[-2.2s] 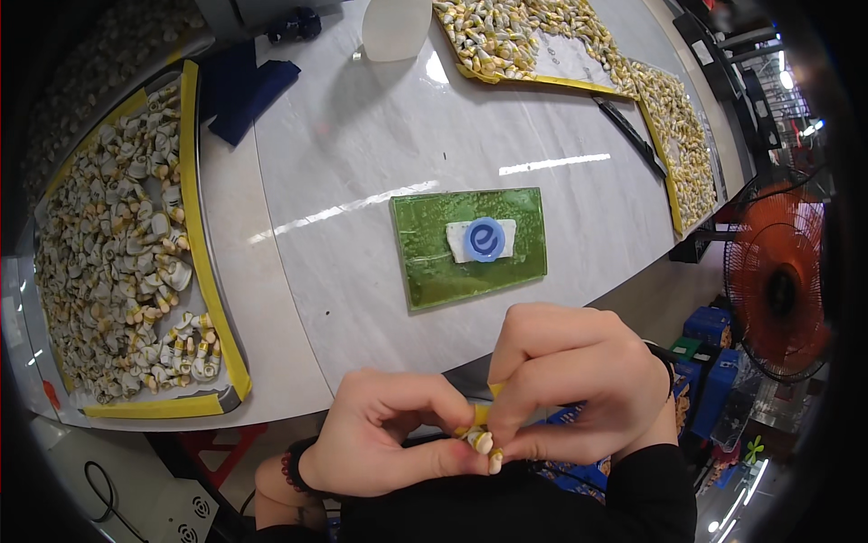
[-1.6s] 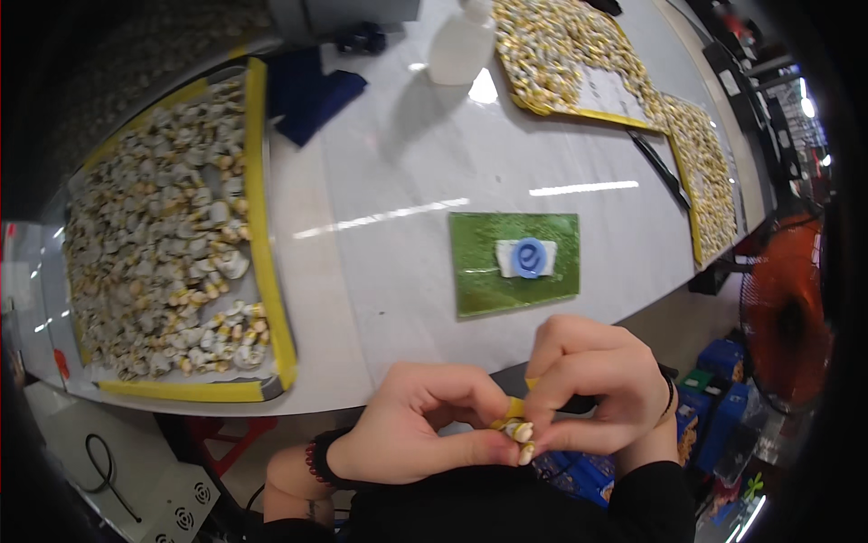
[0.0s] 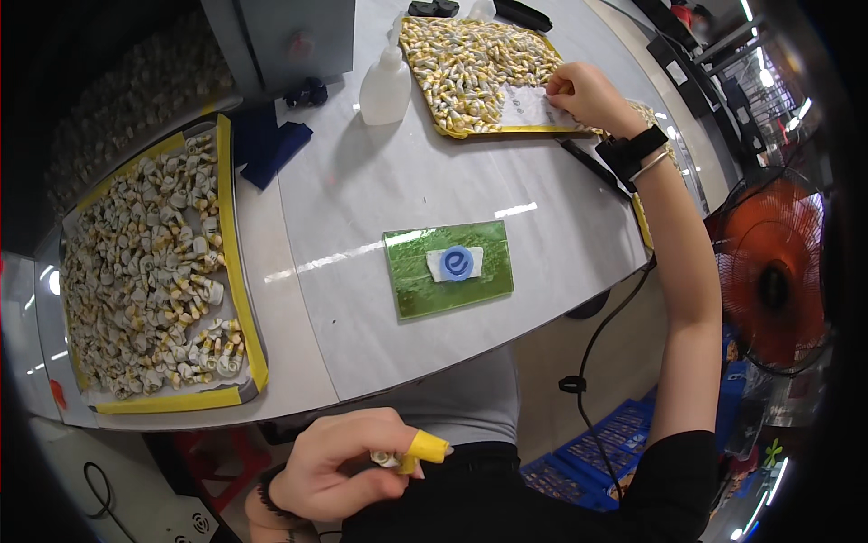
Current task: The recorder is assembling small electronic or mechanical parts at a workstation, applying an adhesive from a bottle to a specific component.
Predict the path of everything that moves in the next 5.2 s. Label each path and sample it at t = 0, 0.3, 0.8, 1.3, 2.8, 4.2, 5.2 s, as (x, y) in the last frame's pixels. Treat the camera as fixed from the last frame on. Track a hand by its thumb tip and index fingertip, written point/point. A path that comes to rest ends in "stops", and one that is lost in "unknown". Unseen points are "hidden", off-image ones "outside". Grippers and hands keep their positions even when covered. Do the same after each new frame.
white and yellow figurine torso: (384, 459) (403, 430) (420, 418) (410, 424) (456, 416) (376, 424) (369, 430)
white and yellow figurine arm: hidden hidden (474, 264) hidden (472, 419) (386, 443) (394, 445)
white and yellow figurine arm: hidden hidden hidden hidden hidden (514, 273) (491, 309)
left hand: (392, 480)/(425, 442) (389, 452)/(424, 408) (414, 443)/(431, 397) (380, 434)/(417, 408) (465, 437)/(451, 391) (367, 463)/(389, 400) (379, 466)/(368, 402)
right hand: (556, 99)/(555, 94) (559, 111)/(556, 109) (508, 267)/(486, 256) (502, 276)/(487, 264) (485, 418)/(482, 409) (540, 262)/(531, 251) (511, 278)/(506, 265)

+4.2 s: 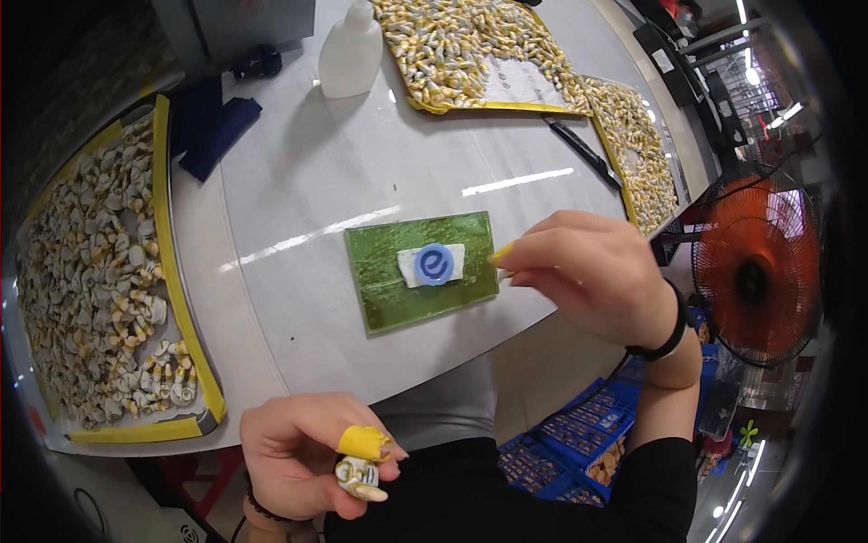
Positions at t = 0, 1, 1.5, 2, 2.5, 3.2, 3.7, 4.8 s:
white and yellow figurine torso: (354, 472) (347, 479) (391, 468) (419, 477) (434, 478) (419, 449) (420, 457) hidden
white and yellow figurine arm: (369, 493) (377, 495) (426, 481) (454, 490) (455, 487) (415, 470) (442, 477) hidden
white and yellow figurine arm: (502, 276) (480, 325) (464, 356) (437, 468) (446, 468) (436, 471) (431, 462) hidden
left hand: (351, 520)/(365, 439) (365, 521)/(341, 441) (436, 503)/(384, 445) (434, 482)/(417, 454) (429, 468)/(409, 456) (428, 466)/(412, 424) (431, 477)/(416, 445) unknown
right hand: (532, 263)/(523, 251) (498, 280)/(493, 267) (472, 346)/(474, 346) (465, 456)/(462, 448) (467, 470)/(460, 465) (456, 474)/(457, 447) (439, 473)/(442, 453) (613, 161)/(620, 143)

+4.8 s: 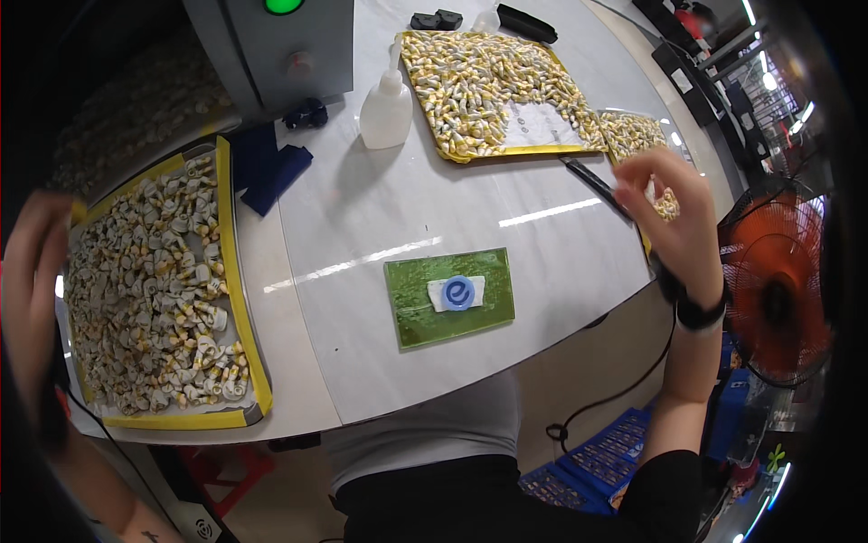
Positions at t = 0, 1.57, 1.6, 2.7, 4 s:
white and yellow figurine torso: hidden (414, 464) (413, 463) (431, 443) (442, 442)
white and yellow figurine arm: hidden (481, 294) (480, 294) (450, 416) (457, 457)
left hand: (49, 246)/(59, 222) (402, 493)/(423, 444) (401, 493)/(421, 445) (401, 427)/(437, 440) (453, 490)/(438, 429)
right hand: (619, 193)/(625, 176) (512, 294)/(497, 282) (513, 293)/(496, 281) (470, 386)/(460, 384) (471, 458)/(471, 456)

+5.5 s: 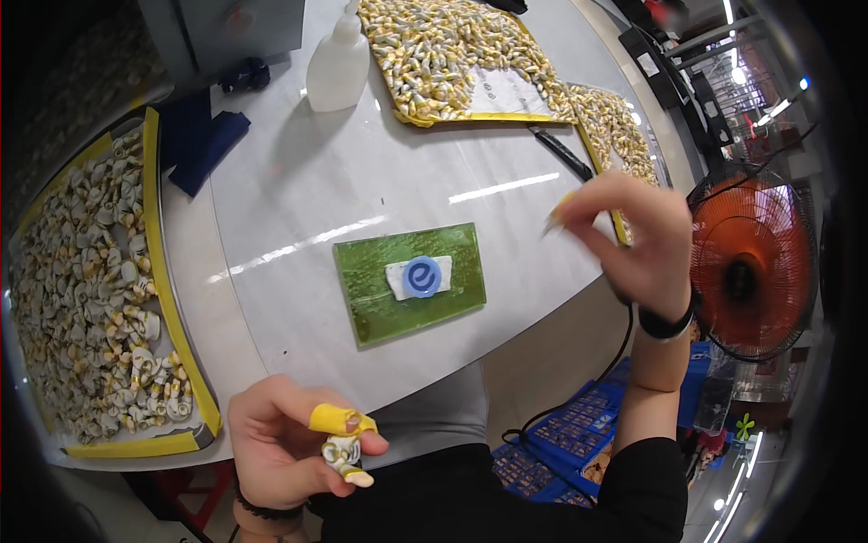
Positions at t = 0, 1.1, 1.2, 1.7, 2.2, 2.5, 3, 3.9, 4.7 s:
white and yellow figurine torso: (340, 452) (354, 458) (376, 468) (420, 471) (427, 477) (404, 445) (411, 469) (430, 469) hidden
white and yellow figurine arm: (357, 476) (384, 477) (411, 482) (455, 482) (458, 486) (428, 477) (435, 491) (449, 492) hidden
white and yellow figurine arm: (552, 224) (422, 284) (436, 320) (433, 458) (438, 465) (424, 454) (417, 475) (439, 479) hidden
left hand: (350, 492)/(326, 419) (392, 504)/(336, 433) (425, 506)/(352, 439) (446, 484)/(419, 449) (446, 480)/(413, 454) (423, 452)/(395, 425) (415, 480)/(405, 452) (433, 483)/(417, 454) (81, 381)/(59, 330)
right hand: (571, 220)/(564, 194) (458, 290)/(453, 291) (469, 331)/(462, 325) (457, 453)/(457, 445) (457, 463)/(465, 451) (438, 460)/(448, 452) (437, 485)/(438, 466) (454, 478)/(449, 461) (498, 420)/(508, 390)

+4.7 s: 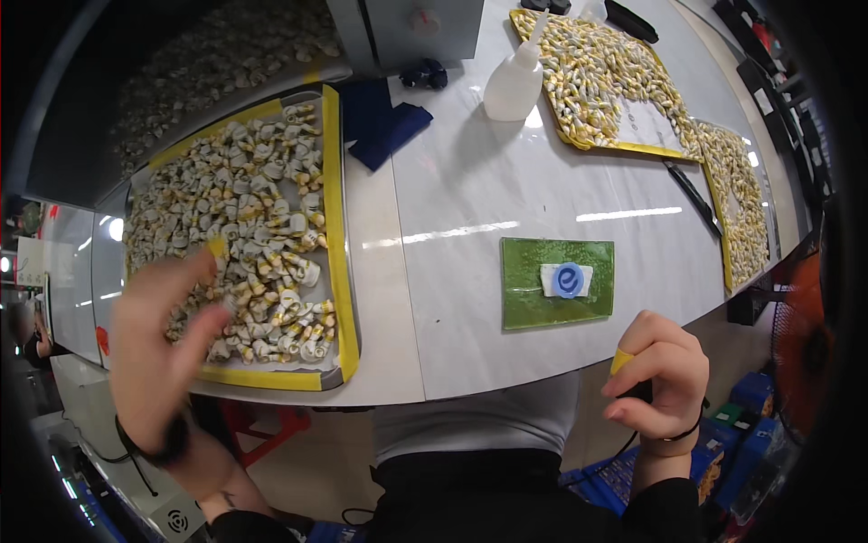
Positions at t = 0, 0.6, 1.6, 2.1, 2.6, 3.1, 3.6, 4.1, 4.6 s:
white and yellow figurine torso: hidden hidden (463, 459) (472, 461) (462, 449) (486, 436) (521, 432) (535, 442) (538, 444)
white and yellow figurine arm: hidden hidden hidden hidden hidden hidden (528, 419) (539, 424) (549, 428)
left hand: (207, 304)/(197, 256) (183, 102)/(177, 81) (446, 450)/(467, 477) (469, 505)/(493, 453) (416, 476)/(481, 423) (453, 426)/(513, 422) (505, 389)/(534, 425) (530, 397)/(540, 436) (528, 401)/(551, 446)
right hand: (594, 420)/(611, 393) (644, 402)/(659, 383) (624, 112)/(634, 106) (644, 249)/(632, 239) (604, 289)/(598, 277) (605, 293)/(600, 287) (565, 425)/(546, 415) (573, 431)/(555, 413) (569, 419)/(564, 413)

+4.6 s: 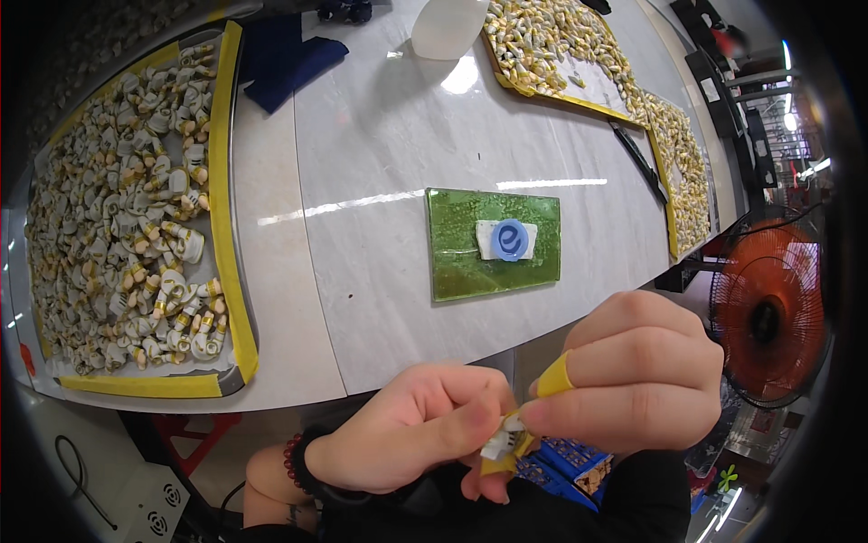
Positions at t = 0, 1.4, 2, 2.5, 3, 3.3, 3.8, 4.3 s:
white and yellow figurine torso: (500, 440) (500, 446) (512, 438) (440, 436) (427, 432) (444, 436) (443, 441) (430, 436)
white and yellow figurine arm: (515, 424) (522, 423) (539, 451) (457, 456) (442, 458) (464, 463) (468, 470) (459, 461)
white and yellow figurine arm: hidden hidden hidden hidden hidden (705, 172) (516, 252) (519, 252)
left hand: (484, 392)/(513, 437) (478, 396)/(520, 468) (514, 469)/(499, 410) (448, 486)/(447, 396) (437, 476)/(424, 389) (455, 483)/(450, 400) (452, 495)/(433, 408) (429, 495)/(416, 399)
right hand: (537, 409)/(533, 404) (542, 409)/(546, 399) (566, 438)/(562, 458) (685, 200)/(684, 183) (684, 184)/(682, 178) (712, 174)/(712, 162) (547, 255)/(544, 243) (546, 258)/(541, 249)

